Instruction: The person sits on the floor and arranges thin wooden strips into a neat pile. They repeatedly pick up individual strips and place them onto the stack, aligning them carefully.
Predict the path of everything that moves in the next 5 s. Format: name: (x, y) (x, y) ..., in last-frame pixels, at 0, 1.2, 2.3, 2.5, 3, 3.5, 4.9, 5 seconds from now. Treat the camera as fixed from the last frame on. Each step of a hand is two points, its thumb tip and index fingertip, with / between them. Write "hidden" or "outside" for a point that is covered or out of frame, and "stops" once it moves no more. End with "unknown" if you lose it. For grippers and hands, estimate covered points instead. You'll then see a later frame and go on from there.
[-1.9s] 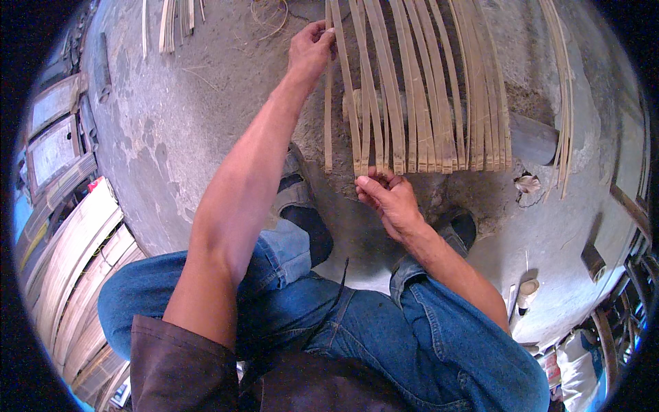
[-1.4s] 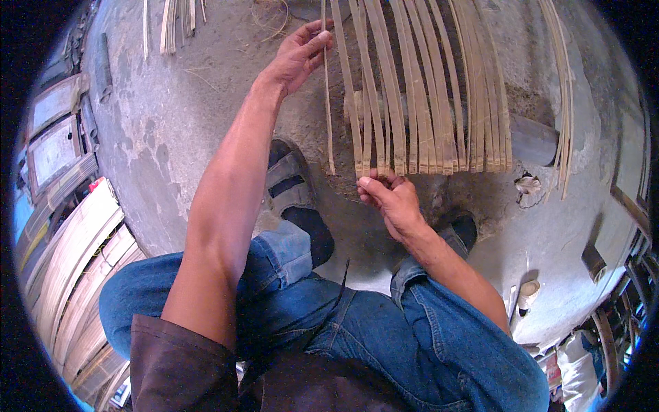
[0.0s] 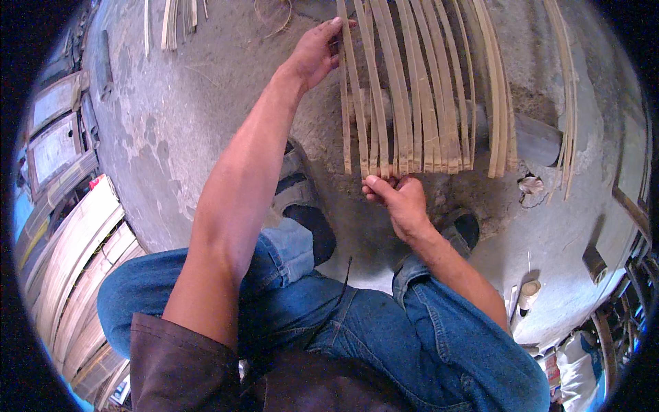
row of bamboo strips: (420, 88) (422, 81) (440, 73) (442, 65) (439, 58) stops
left hand: (339, 20)/(353, 25) (343, 11)/outside (438, 73)/(427, 23) (455, 80)/(426, 22) (455, 86)/(458, 32) (456, 84)/(462, 38) (463, 92)/(467, 42) (459, 92)/(465, 42)
right hand: (369, 179)/(371, 176) (393, 175)/(396, 173) (450, 172)/(448, 161) (461, 166)/(457, 159) (471, 171)/(467, 165) (462, 174)/(460, 166) (476, 167)/(473, 165) (512, 177)/(503, 173)

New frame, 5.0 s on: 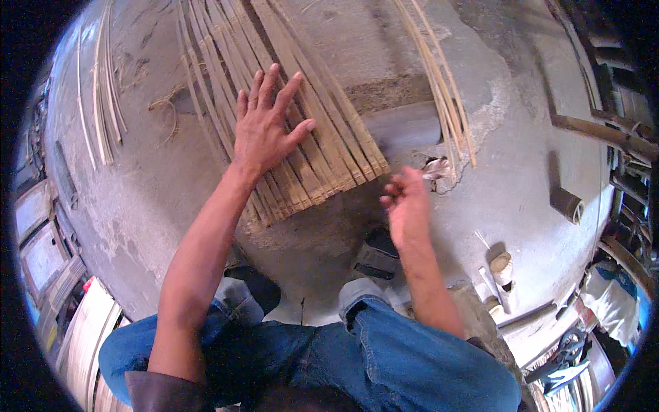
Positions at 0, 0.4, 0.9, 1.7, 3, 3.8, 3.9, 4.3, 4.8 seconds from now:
thin bamboo strip: (430, 80) (386, 34) (331, 17) (340, 72) hidden hidden hidden hidden hidden
thin bamboo strip: (446, 67) (446, 67) (446, 67) (446, 67) (448, 13) outside outside (314, 67) (312, 87)
right hand: (411, 173)/(403, 173) (425, 168)/(408, 157) (409, 155)/(394, 146) (404, 170)/(405, 164) (488, 134)/(491, 131) (411, 172)/(406, 157) (403, 187)/(394, 177) (370, 186)/(367, 180) (362, 196)/(364, 187)

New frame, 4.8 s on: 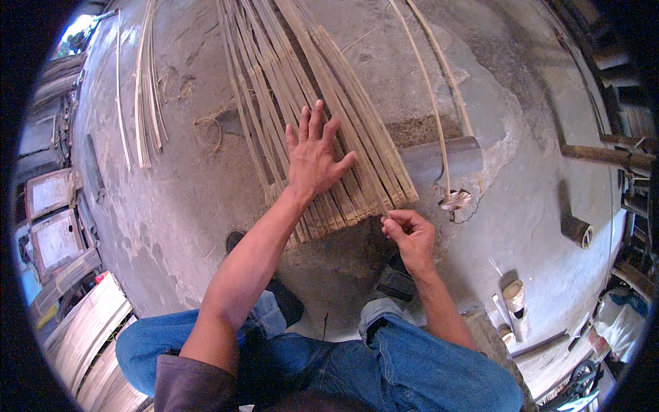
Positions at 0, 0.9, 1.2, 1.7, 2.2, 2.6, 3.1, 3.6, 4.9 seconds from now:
thin bamboo strip: (428, 82) (428, 82) (428, 82) (428, 82) (428, 82) (437, 114) (391, 109) (384, 111) (394, 116)
right hand: (387, 221)/(388, 213) (382, 213)/(385, 205) (375, 213)/(376, 209) (374, 210)/(377, 207) (387, 208)/(387, 207) (451, 194)/(450, 192) (422, 208)/(424, 199) (423, 197)/(432, 193) (422, 194)/(422, 194)

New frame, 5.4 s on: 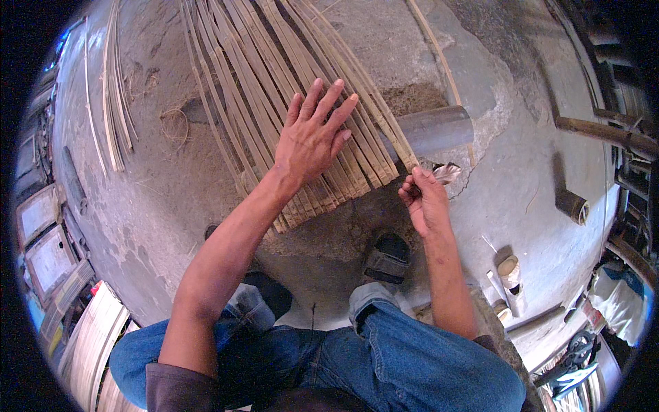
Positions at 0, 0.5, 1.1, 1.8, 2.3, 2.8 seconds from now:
thin bamboo strip: (443, 62) (449, 65) outside (366, 31) (366, 43) (378, 40)
right hand: (417, 169)/(412, 171) (470, 162)/(474, 159) (437, 125)/(435, 101) (434, 170)/(439, 160) (435, 171)/(432, 170) (422, 152)/(424, 158)

